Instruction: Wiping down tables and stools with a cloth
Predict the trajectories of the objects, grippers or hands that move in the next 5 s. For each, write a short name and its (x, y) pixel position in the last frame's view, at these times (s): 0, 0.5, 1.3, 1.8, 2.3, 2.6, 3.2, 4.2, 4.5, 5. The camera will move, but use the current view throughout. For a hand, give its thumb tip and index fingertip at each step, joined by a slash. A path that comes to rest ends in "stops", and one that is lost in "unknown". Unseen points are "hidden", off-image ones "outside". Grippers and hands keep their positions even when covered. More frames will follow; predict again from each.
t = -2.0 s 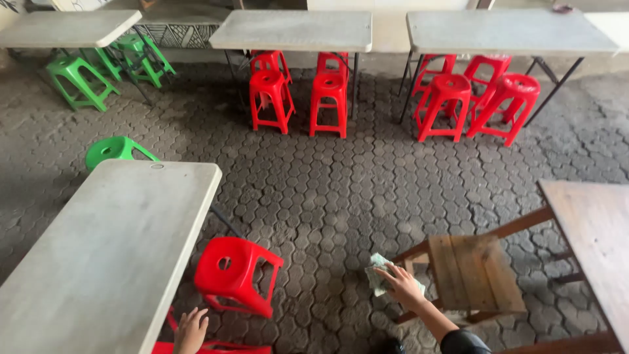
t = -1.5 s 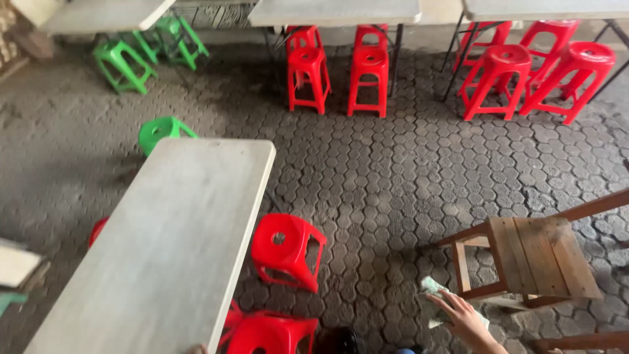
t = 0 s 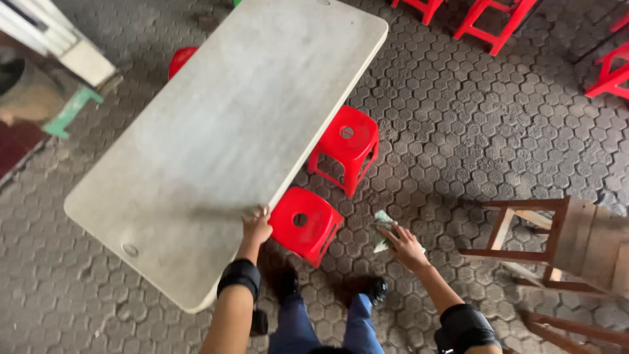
pale green cloth: (387, 230) (321, 248) (326, 228) (329, 231) (325, 233) (312, 240) (309, 232) (296, 209) (316, 216) (333, 211)
left hand: (268, 222)/(267, 203) (299, 243)/(299, 220) (314, 254)/(310, 222) (316, 259)/(312, 229) (309, 253)/(304, 228) (295, 262)/(267, 241) (294, 268)/(271, 242) (293, 265)/(270, 241) (302, 263)/(292, 228) (306, 262)/(302, 223)
right hand: (389, 248)/(379, 227) (321, 259)/(309, 249) (321, 243)/(327, 221) (324, 247)/(325, 225) (319, 249)/(316, 232) (303, 261)/(301, 240) (296, 249)/(297, 231) (292, 229)/(285, 212) (309, 230)/(307, 213) (324, 227)/(323, 210)

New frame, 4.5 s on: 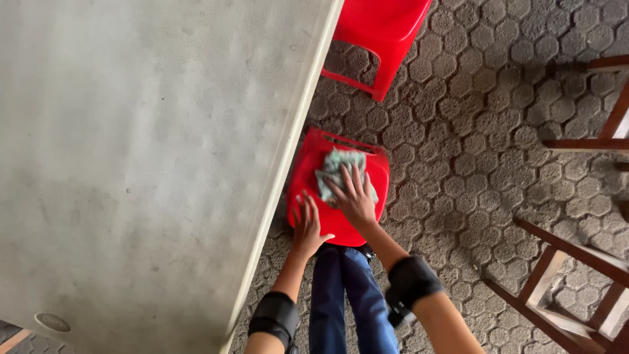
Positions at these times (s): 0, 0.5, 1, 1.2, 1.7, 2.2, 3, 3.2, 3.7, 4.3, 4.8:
pale green cloth: (343, 174) (368, 161) (344, 223) (329, 204) (357, 181) (390, 183) (372, 187) (362, 180) (361, 180) (389, 172) (436, 149)
red plastic stool: (338, 192) (337, 195) (337, 192) (346, 198) (340, 202) (341, 205) (325, 203) (320, 203) (319, 195) (322, 187) (322, 187)
left hand: (335, 239)/(311, 197) (340, 236)/(323, 185) (338, 218)/(310, 190) (328, 208)/(304, 190) (338, 208)/(318, 188) (337, 212)/(311, 187) (316, 201)/(288, 190) (309, 202)/(287, 195) (306, 193)/(287, 181) (357, 178)/(336, 156) (376, 156)/(362, 129)
right hand: (335, 196)/(329, 175) (359, 187)/(353, 162) (339, 249)/(329, 229) (327, 232)/(317, 215) (344, 204)/(341, 180) (372, 200)/(395, 174) (362, 194)/(388, 170) (354, 187)/(378, 162) (352, 188)/(377, 162) (377, 190)/(401, 159) (417, 168)/(469, 132)

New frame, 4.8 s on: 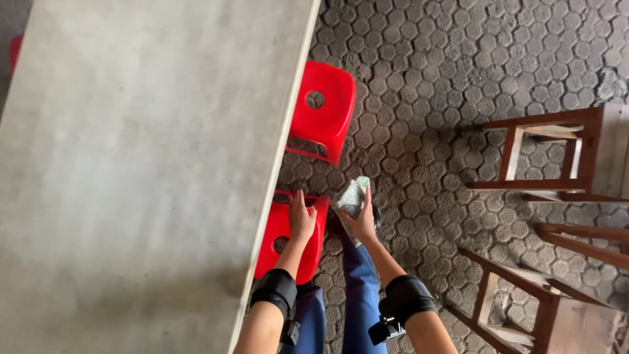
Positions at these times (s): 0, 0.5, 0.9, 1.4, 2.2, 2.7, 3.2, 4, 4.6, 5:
pale green cloth: (352, 199) (398, 158) (414, 113) (357, 113) (351, 100) (383, 100) (380, 105) (384, 100) (389, 72) (375, 76)
red plastic stool: (318, 104) (318, 104) (318, 104) (308, 107) (314, 120) (347, 112) (363, 104) (369, 104) (370, 103) (374, 98)
left hand: (315, 207)/(301, 189) (337, 161)/(326, 142) (346, 127)/(337, 108) (307, 109)/(290, 96) (289, 110)/(273, 114) (322, 116)/(307, 113) (353, 121)/(340, 89) (358, 126)/(354, 88) (363, 125)/(352, 87) (363, 112)/(350, 84)
right hand: (342, 214)/(370, 184) (391, 180)/(415, 139) (409, 137)/(434, 107) (356, 121)/(368, 99) (348, 106)/(349, 93) (379, 107)/(385, 93) (379, 121)/(372, 103) (379, 118)/(374, 97) (383, 92)/(381, 74) (375, 94)/(364, 80)

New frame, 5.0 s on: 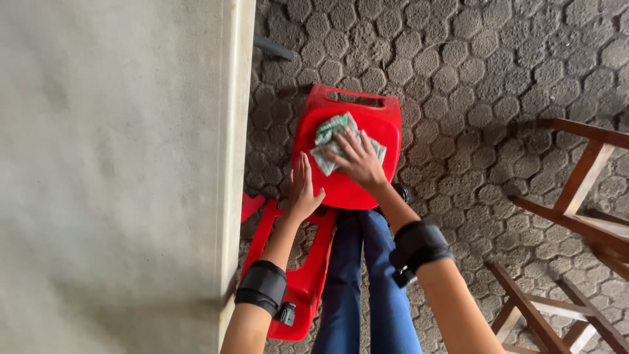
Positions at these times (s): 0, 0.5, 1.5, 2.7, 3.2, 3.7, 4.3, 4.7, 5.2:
pale green cloth: (341, 141) (324, 176) (351, 197) (352, 188) (349, 138) (389, 183) (359, 188) (348, 179) (345, 171)
red plastic stool: (347, 154) (340, 160) (344, 162) (343, 159) (348, 161) (343, 171) (311, 176) (302, 160) (295, 187)
left hand: (324, 189)/(304, 155) (287, 170)/(277, 155) (321, 185)/(315, 156) (312, 167)/(299, 144) (315, 160)/(300, 138) (311, 179)/(286, 158) (274, 170)/(257, 164) (269, 152)/(248, 143) (296, 158)/(273, 142)
right hand: (341, 167)/(323, 151) (329, 197)/(308, 186) (360, 217)/(341, 209) (350, 205)/(337, 194) (343, 157)/(327, 145) (373, 198)/(392, 171) (343, 198)/(368, 167) (331, 188)/(358, 161) (332, 184)/(351, 154)

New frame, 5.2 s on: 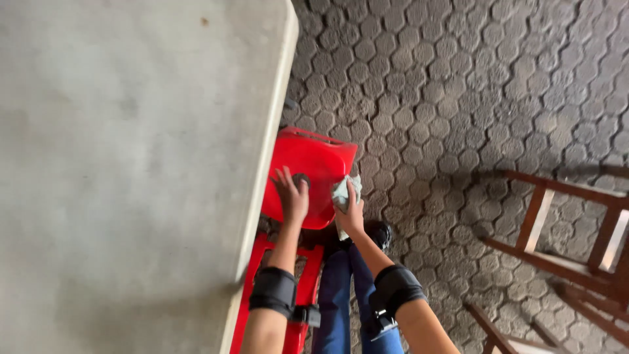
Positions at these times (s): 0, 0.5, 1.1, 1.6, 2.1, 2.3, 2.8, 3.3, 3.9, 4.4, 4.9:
pale green cloth: (345, 197) (324, 205) (219, 229) (236, 151) (244, 27) (242, 32) (245, 107) (214, 258) (245, 146) (217, 273) (221, 272)
left hand: (303, 182)/(284, 167) (234, 229)/(228, 210) (227, 247)/(209, 228) (223, 235)/(207, 214) (218, 241)/(199, 221) (221, 248)/(203, 226) (236, 244)/(218, 223) (210, 274)/(182, 257) (201, 290)/(183, 276) (204, 295)/(187, 278) (205, 298)/(191, 279)
right hand: (333, 208)/(350, 181) (316, 220)/(323, 192) (230, 261)/(202, 240) (247, 178)/(218, 160) (243, 61)/(229, 27) (242, 63)/(232, 28) (248, 140)/(227, 111) (226, 282)/(197, 268) (251, 175)/(227, 154) (225, 300)/(203, 286) (231, 297)/(206, 284)

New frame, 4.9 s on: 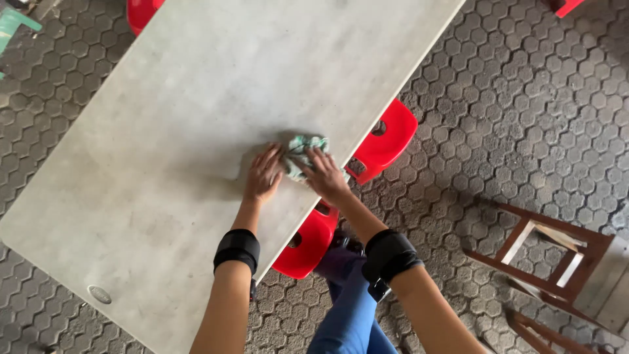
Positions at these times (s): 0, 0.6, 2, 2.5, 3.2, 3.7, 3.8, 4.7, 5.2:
pale green cloth: (309, 155) (337, 105) (292, 162) (296, 152) (180, 310) (250, 235) (263, 217) (196, 291) (281, 175)
left hand: (282, 173)/(280, 151) (283, 171)/(282, 149) (187, 245)/(185, 228) (185, 239)/(185, 224) (174, 234)/(179, 224) (184, 241)/(186, 228) (183, 240)/(185, 227) (170, 233)/(178, 222) (122, 191)/(125, 177)
right hand: (302, 182)/(294, 158) (324, 126)/(325, 102) (273, 181)/(281, 156) (278, 169)/(288, 147) (180, 329)/(159, 312) (235, 253)/(239, 228) (245, 234)/(255, 211) (190, 312)/(178, 289) (260, 182)/(275, 164)

